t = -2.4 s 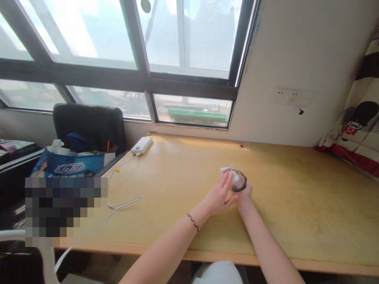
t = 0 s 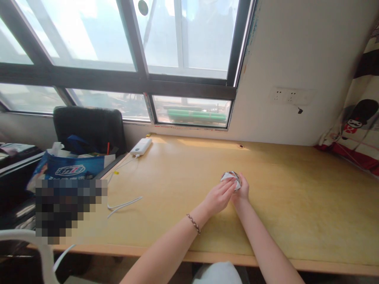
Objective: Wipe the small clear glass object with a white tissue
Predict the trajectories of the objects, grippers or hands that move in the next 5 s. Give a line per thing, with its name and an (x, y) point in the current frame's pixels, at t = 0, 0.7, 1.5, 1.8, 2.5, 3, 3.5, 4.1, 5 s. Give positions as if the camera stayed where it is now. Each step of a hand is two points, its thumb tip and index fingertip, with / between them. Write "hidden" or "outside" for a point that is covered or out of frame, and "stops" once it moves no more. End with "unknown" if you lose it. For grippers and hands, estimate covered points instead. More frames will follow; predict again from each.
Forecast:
small clear glass dish: hidden (232, 184) (241, 178) (243, 179) (236, 180) (238, 178) (229, 182) (233, 180) (220, 174)
white tissue: (231, 180) (223, 173) (227, 178) (233, 183) (223, 175) (233, 182) (232, 182) (220, 175) (216, 185)
left hand: (232, 195)/(241, 186) (228, 189)/(233, 179) (230, 191)/(236, 181) (233, 196)/(240, 186) (225, 184)/(230, 175) (237, 198)/(242, 187) (236, 196)/(241, 185) (221, 178)/(225, 184) (215, 174)/(219, 176)

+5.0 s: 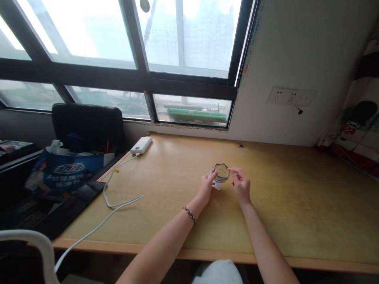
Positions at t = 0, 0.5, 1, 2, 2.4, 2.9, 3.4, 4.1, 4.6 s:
small clear glass dish: (221, 173) (230, 166) (263, 161) (265, 162) stops
white tissue: (217, 184) (219, 179) (218, 176) (218, 176) (218, 175) (224, 183) (223, 181) (224, 178) (224, 176)
left hand: (216, 173)/(219, 175) (217, 173)/(221, 175) (214, 172)/(216, 174) (213, 170)/(217, 174) (212, 170)/(217, 173) (215, 171)/(220, 174) (219, 175)/(220, 176) (212, 179)/(218, 178) (212, 173)/(216, 168)
right hand: (233, 173)/(230, 170) (232, 172)/(231, 170) (264, 165)/(265, 164) (266, 168)/(267, 164) (231, 171)/(229, 170) (230, 178)/(228, 175) (229, 176)/(226, 175) (235, 176)/(235, 175) (234, 174)/(237, 168)

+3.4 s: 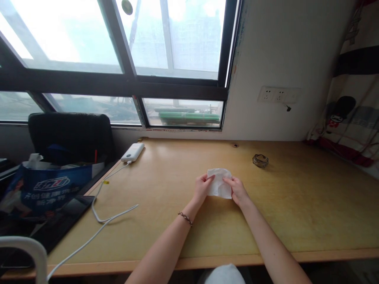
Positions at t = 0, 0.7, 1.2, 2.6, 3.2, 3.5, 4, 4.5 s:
white tissue: (220, 183) (220, 179) (221, 177) (220, 180) (222, 183) (225, 188) (230, 186) (234, 180)
left hand: (215, 177)/(216, 178) (209, 182)/(215, 180) (209, 175)/(212, 170) (215, 177)/(215, 178) (219, 180)/(220, 184) (223, 184)/(223, 188) (225, 185)/(224, 191) (220, 181)/(221, 186)
right hand: (225, 178)/(222, 176) (232, 177)/(231, 175) (231, 175)/(233, 168) (225, 178)/(224, 175) (225, 179)/(224, 174) (223, 180)/(224, 175) (236, 172)/(240, 169) (244, 170)/(249, 168)

